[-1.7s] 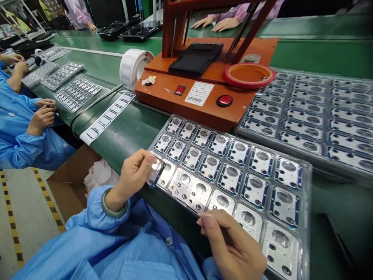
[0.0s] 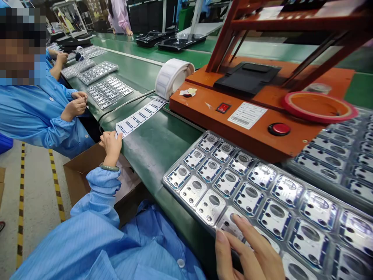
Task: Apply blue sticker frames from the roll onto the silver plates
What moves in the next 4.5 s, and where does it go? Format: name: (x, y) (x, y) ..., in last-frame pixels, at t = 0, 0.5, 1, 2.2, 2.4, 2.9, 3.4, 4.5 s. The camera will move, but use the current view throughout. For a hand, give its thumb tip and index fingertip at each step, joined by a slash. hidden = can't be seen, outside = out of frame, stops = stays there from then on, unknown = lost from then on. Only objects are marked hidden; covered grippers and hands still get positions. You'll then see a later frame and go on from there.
white sticker backing strip: (140, 117) (142, 116) (142, 117) (150, 127) stops
blue sticker frame: (124, 128) (127, 125) (121, 129) (210, 202) (213, 205) (215, 197) (201, 192) (197, 189)
left hand: (121, 135)/(117, 134) (122, 131)/(120, 126) (126, 132)/(126, 128) (195, 205)/(204, 195) (190, 201)/(201, 189) (190, 196)/(194, 192) (183, 192)/(184, 194) (185, 193)/(181, 194)
right hand: (218, 234)/(220, 233) (218, 237)/(219, 237) (216, 237)/(215, 236) (220, 214)/(218, 210) (223, 219)/(222, 223) (218, 213)/(216, 219) (207, 210)/(201, 211) (197, 203)/(193, 209)

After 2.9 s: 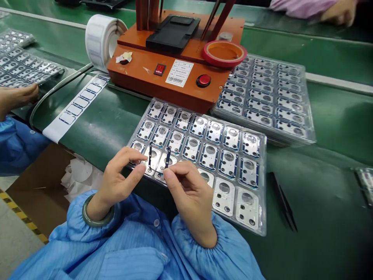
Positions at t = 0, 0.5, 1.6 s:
blue sticker frame: (159, 158) (148, 157) (149, 155)
left hand: (143, 165)/(146, 160) (138, 164)/(138, 166) (143, 164)/(141, 166)
right hand: (167, 170)/(166, 176) (159, 171)/(154, 174) (153, 168)/(152, 175)

